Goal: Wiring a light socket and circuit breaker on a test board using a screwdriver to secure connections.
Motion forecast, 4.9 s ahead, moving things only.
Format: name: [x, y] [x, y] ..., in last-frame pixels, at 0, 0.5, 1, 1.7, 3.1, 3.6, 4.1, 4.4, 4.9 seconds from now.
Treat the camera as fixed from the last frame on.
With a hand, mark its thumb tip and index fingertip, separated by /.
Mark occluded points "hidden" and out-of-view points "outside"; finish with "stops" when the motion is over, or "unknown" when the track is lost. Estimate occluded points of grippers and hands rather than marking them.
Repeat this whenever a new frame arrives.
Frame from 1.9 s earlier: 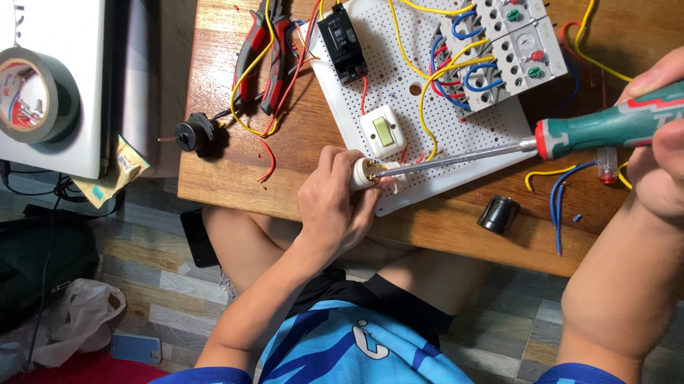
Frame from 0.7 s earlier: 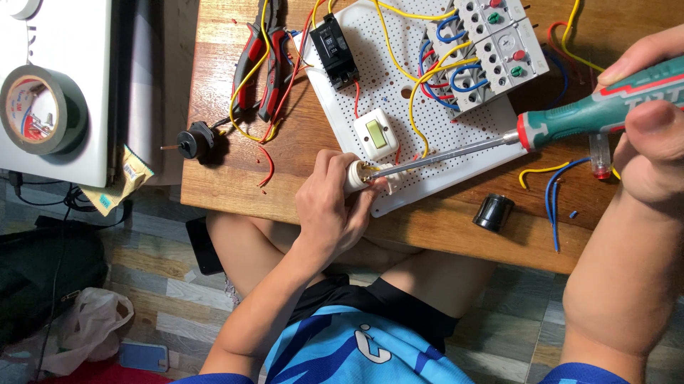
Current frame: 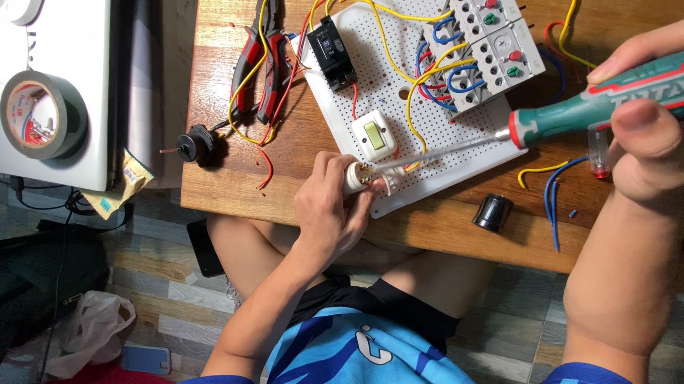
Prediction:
right hand: [632, 112]/[616, 74] [613, 126]/[601, 87] [628, 119]/[606, 76] [626, 121]/[602, 79] [609, 108]/[652, 29] outside/[635, 38] [679, 85]/[677, 12] [658, 109]/[627, 57] [661, 99]/[670, 22]

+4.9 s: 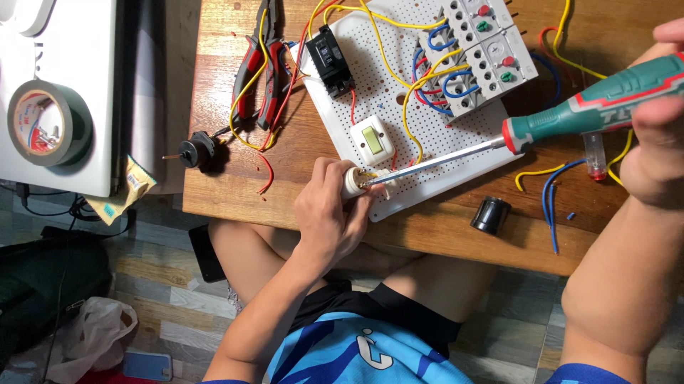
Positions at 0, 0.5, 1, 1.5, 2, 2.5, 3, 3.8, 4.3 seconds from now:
green and red screwdriver: [532, 129] [534, 125] [542, 123] [548, 117] [545, 116] [541, 116] [539, 117] stops
right hand: [648, 103]/[655, 29] [663, 103]/[623, 48] [647, 106]/outside [652, 99]/outside [648, 86]/outside [634, 88]/outside [637, 98]/[681, 20] [637, 92]/[673, 24] [623, 110]/[665, 29]

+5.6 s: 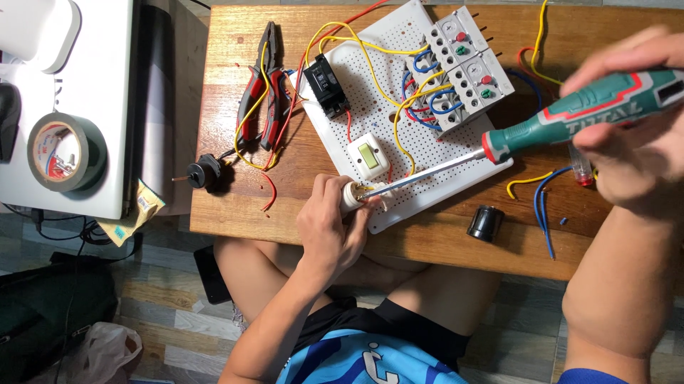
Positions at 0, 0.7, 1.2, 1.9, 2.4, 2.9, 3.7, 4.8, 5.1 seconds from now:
right hand: [570, 131]/[614, 59] [573, 127]/[614, 47] [561, 126]/[610, 69] [554, 116]/[609, 73] [556, 105]/[609, 73] [546, 111]/[609, 77] [538, 123]/[606, 61] [547, 87]/[598, 80] [549, 82]/[595, 83]

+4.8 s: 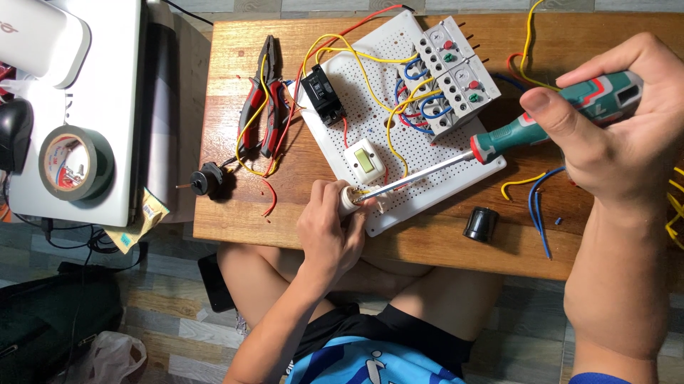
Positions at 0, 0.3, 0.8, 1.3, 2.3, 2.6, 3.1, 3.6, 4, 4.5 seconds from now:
green and red screwdriver: [499, 141] [499, 140] [500, 139] [500, 139] outside [632, 174] [563, 159] [581, 162] stops
white light socket: [348, 201] [349, 201] [350, 201] [350, 201] [357, 200] [364, 204] [363, 207] [357, 196] [363, 193] [366, 190]
left hand: [371, 202]/[350, 185] [372, 202]/[350, 184] [371, 203]/[350, 184] [371, 202]/[351, 186] [373, 205]/[351, 189] [373, 217]/[360, 192] [377, 224]/[360, 193] [351, 228]/[350, 189] [358, 216]/[369, 179] [359, 211]/[363, 187]
right hand: [531, 94]/[577, 87] [532, 89]/[574, 89] [534, 84]/[573, 94] [544, 98]/[579, 82] outside [648, 202]/outside [559, 183]/[595, 180] [395, 203]/[383, 187] [389, 210]/[382, 190] [393, 200]/[392, 171]

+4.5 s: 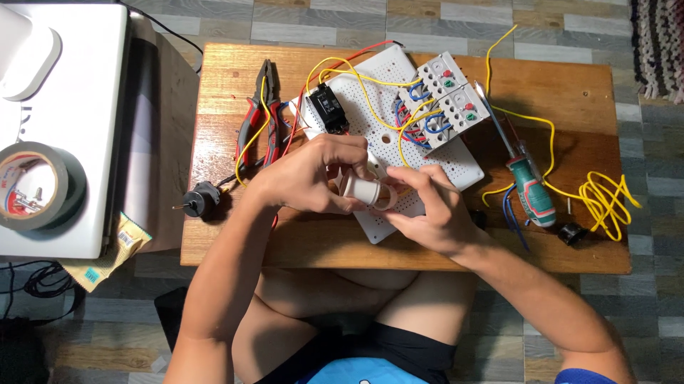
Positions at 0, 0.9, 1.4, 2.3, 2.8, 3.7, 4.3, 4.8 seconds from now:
white light socket: [363, 191] [359, 210] [355, 211] [362, 208] [360, 209] [355, 206] stops
left hand: [361, 207]/[363, 186] [369, 223]/[359, 205] [369, 222]/[356, 210] [371, 220]/[353, 208] [366, 227]/[355, 203] [360, 222]/[354, 200] stops
right hand: [383, 203]/[388, 171] [376, 208]/[384, 187] [372, 213]/[377, 188] [363, 216]/[378, 183] [368, 216]/[370, 190] [363, 214]/[368, 190] [362, 209]/[371, 202] [370, 206]/[367, 196]

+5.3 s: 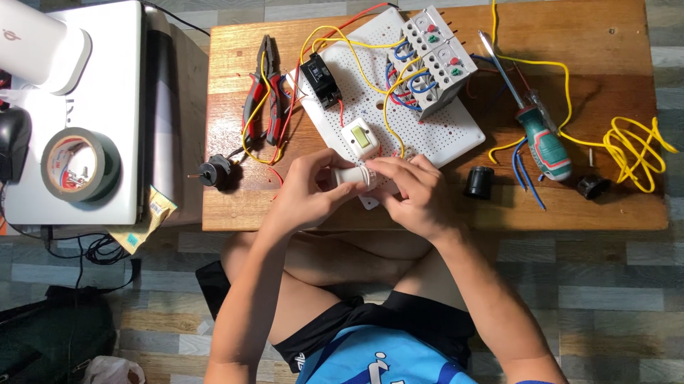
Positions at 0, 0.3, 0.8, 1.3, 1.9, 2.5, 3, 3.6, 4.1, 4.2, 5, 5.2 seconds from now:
left hand: [357, 190]/[351, 171] [361, 183]/[352, 174] [360, 198]/[360, 172] [361, 195]/[353, 178] [361, 202]/[354, 177] [358, 207]/[360, 184] [359, 206]/[356, 181] [355, 198]/[344, 168] [357, 196]/[346, 177] stops
right hand: [369, 186]/[366, 162] [365, 183]/[362, 172] [371, 187]/[365, 162] [363, 188]/[364, 170] [369, 189]/[356, 174] [368, 195]/[365, 173] [372, 191]/[361, 173] [368, 192]/[360, 167] [371, 185]/[358, 184] [374, 185]/[359, 183] [372, 188]/[366, 193] [370, 188]/[366, 195]

